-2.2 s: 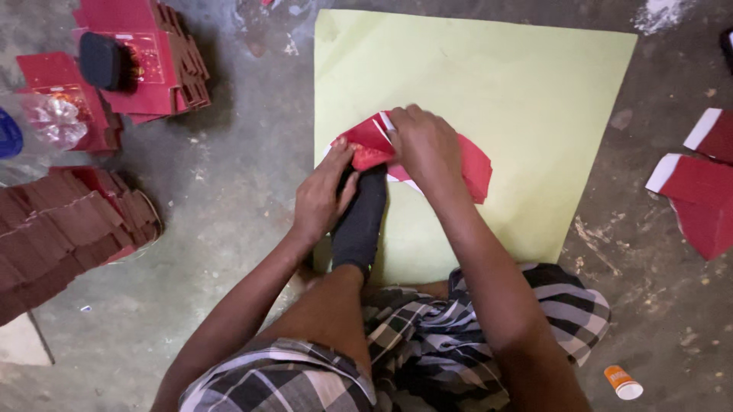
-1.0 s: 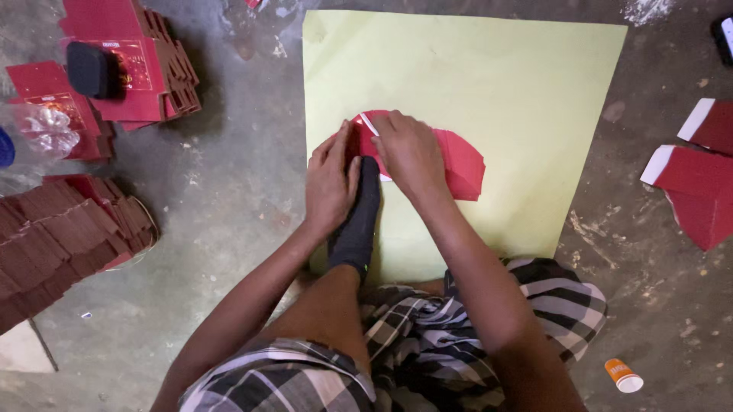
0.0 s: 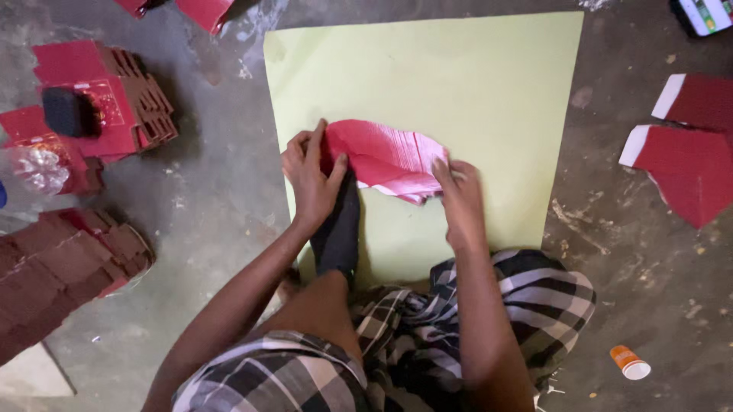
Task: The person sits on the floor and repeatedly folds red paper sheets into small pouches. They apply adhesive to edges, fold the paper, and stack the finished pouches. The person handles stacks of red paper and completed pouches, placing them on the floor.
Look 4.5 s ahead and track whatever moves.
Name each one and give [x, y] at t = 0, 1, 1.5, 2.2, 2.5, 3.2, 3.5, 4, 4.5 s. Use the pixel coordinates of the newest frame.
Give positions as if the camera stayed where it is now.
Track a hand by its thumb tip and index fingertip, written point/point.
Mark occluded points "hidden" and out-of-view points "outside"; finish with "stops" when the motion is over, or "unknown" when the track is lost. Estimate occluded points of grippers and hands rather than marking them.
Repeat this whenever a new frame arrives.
stack of red paper strips with white tabs: [384, 158] [386, 145] [388, 172] [411, 182] [416, 187] [400, 159] [385, 175] [389, 160] [383, 177]
left hand: [349, 157]/[324, 121] [362, 175]/[368, 129] [397, 181]/[378, 170] [403, 197]/[414, 188] [411, 197]/[421, 190] [370, 191]/[394, 143] [372, 200]/[380, 148] [372, 155]/[376, 144] [366, 149]/[372, 143]
right hand: [430, 157]/[439, 155] [466, 140]/[459, 83] [419, 114]/[401, 146] [439, 188]/[473, 145] [459, 186]/[489, 154] [516, 237]/[601, 230] [386, 187]/[424, 140] [393, 180]/[428, 139] [438, 174]/[465, 129]

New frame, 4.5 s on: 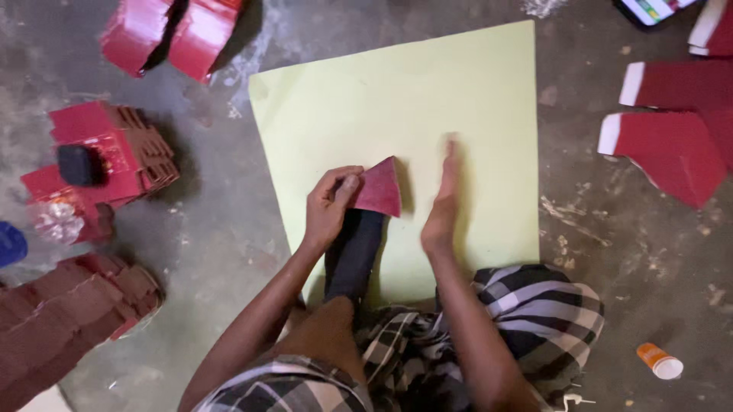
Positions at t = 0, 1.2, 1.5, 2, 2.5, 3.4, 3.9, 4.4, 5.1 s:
stack of red paper strips with white tabs: [377, 188] [411, 176] [409, 178] [404, 179] [373, 140] [377, 179] [374, 187] [405, 186] [435, 187]
left hand: [356, 163]/[362, 157] [406, 183]/[396, 167] [409, 174]/[403, 166] [409, 182]/[396, 165] [367, 151]/[354, 126] [355, 166]/[361, 165] [369, 207]/[363, 174] [408, 203]/[395, 181] [434, 215]/[431, 184]
right hand: [423, 176]/[446, 130] [468, 136]/[446, 144] [522, 167]/[493, 144] [419, 148]/[430, 119] [373, 217]/[359, 191] [375, 204]/[393, 163] [422, 173]/[385, 170] [449, 137]/[412, 166] [493, 158]/[448, 174]

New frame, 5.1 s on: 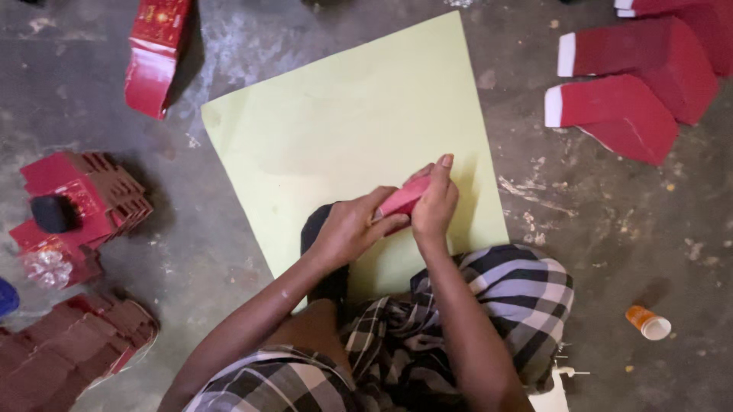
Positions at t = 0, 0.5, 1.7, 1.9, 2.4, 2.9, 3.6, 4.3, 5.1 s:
stack of red paper strips with white tabs: [403, 198] [379, 149] [557, 349] [551, 350] [557, 339] [524, 315] [541, 310] [552, 260] [577, 187]
left hand: [405, 224]/[398, 196] [367, 162]/[346, 134] [536, 352]/[532, 329] [534, 357]/[536, 327] [524, 331]/[533, 309] [512, 332]/[520, 302] [514, 315]/[523, 297] [536, 265]/[526, 260] [542, 197]/[570, 177]
right hand: [452, 162]/[416, 183] [389, 237]/[389, 185] [627, 406]/[586, 305] [590, 378]/[602, 315] [571, 391]/[657, 336] [554, 321]/[565, 281] [547, 325]/[577, 288] [557, 272]/[554, 264] [572, 201]/[575, 199]

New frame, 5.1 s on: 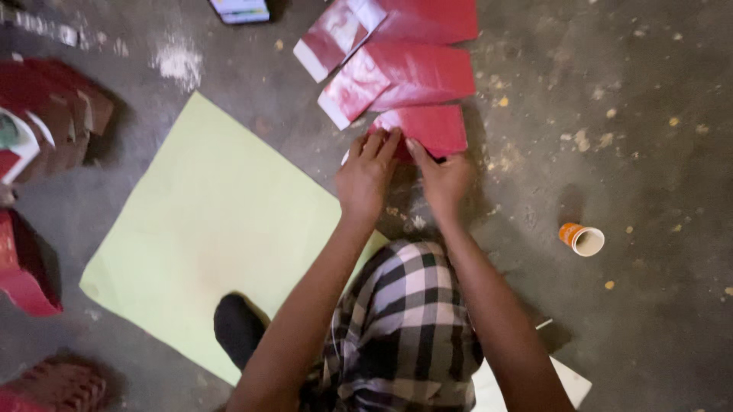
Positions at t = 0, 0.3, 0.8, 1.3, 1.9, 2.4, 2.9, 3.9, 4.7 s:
left hand: [398, 158]/[400, 129] [397, 163]/[397, 131] [388, 164]/[398, 132] [385, 161]/[398, 132] [385, 162]/[399, 133] [392, 164]/[389, 131] [390, 167]/[390, 133] outside outside
right hand: [418, 146]/[426, 139] [421, 145]/[427, 142] [431, 147]/[442, 145] [449, 144]/[457, 145] [453, 150]/[472, 154] [410, 137]/[415, 127] [409, 136]/[413, 127] [283, 299]/[284, 289] [263, 354]/[257, 339]

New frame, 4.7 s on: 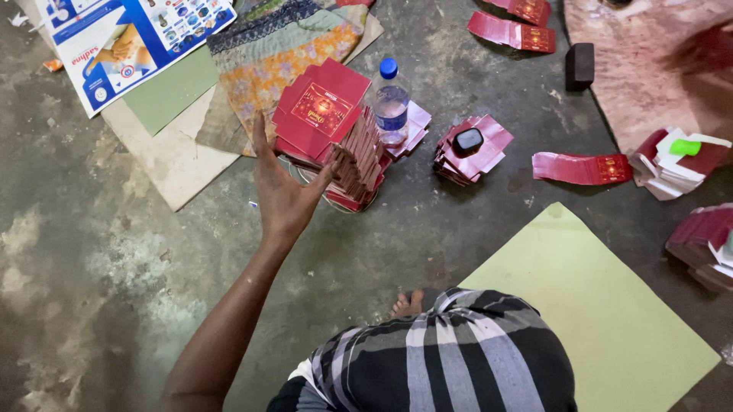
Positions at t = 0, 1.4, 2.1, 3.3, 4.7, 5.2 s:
stack of red die-cut sheets with gold print: [322, 110] [611, 360] [600, 337] [592, 335] [581, 339] [587, 336]
left hand: [336, 164]/[253, 115] [553, 344]/[550, 315] [549, 332]/[583, 318] [547, 333]/[573, 318] [540, 309]/[564, 320] [551, 309]/[578, 316]
right hand: [522, 341]/[527, 332] [589, 378]/[592, 365] [557, 349]/[625, 346] [552, 344]/[604, 336] [560, 364]/[582, 347] [555, 366]/[575, 355]

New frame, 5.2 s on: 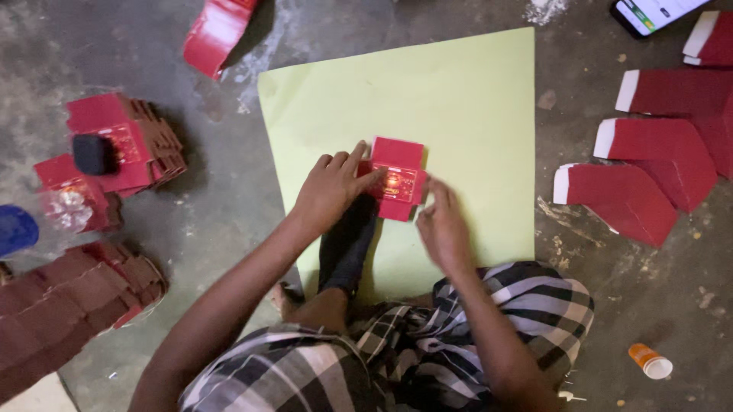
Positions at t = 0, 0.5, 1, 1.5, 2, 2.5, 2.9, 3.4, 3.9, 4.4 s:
left hand: [356, 184]/[380, 165] [389, 194]/[381, 180] [379, 217]/[391, 196] [374, 200]/[377, 183] [361, 201]/[353, 171] [358, 196]/[342, 159] [359, 194]/[359, 171] [361, 193]/[363, 173] [362, 191]/[360, 170] [367, 193]/[367, 173]
right hand: [417, 213]/[422, 186] [416, 217]/[401, 222] [396, 227]/[405, 238] [387, 238]/[386, 229] [393, 241]/[385, 236] [393, 241]/[387, 236] [390, 241]/[385, 236] stops

